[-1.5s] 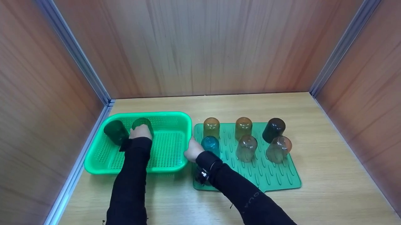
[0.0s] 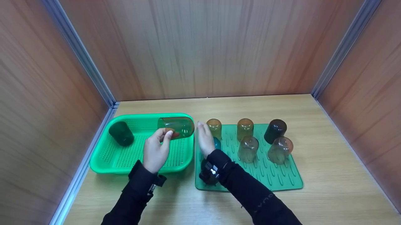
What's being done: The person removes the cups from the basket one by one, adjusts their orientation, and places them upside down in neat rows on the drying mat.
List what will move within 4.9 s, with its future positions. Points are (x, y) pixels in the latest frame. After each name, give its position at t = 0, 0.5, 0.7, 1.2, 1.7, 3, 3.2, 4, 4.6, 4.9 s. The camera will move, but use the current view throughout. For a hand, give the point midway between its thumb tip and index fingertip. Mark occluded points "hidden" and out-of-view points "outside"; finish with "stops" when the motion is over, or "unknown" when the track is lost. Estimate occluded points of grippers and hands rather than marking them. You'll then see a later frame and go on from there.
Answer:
translucent amber-brown cup: (176, 128) (197, 134) (203, 137) (217, 143) (246, 143) (250, 170) (249, 170) (248, 173) (248, 173) hidden
left hand: (171, 132) (189, 138) (194, 142) (203, 153) (201, 167) (200, 180) (200, 180) (198, 180) (194, 180) unknown
right hand: (196, 122) (203, 120) (205, 126) (216, 135) (244, 136) (241, 167) (241, 166) (240, 157) (219, 138) unknown

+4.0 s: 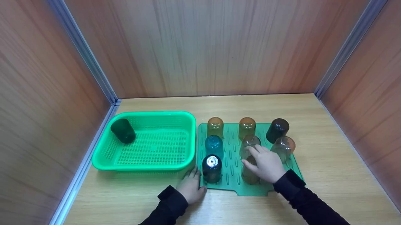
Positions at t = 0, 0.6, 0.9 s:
right hand: (242, 156) (221, 136) unknown

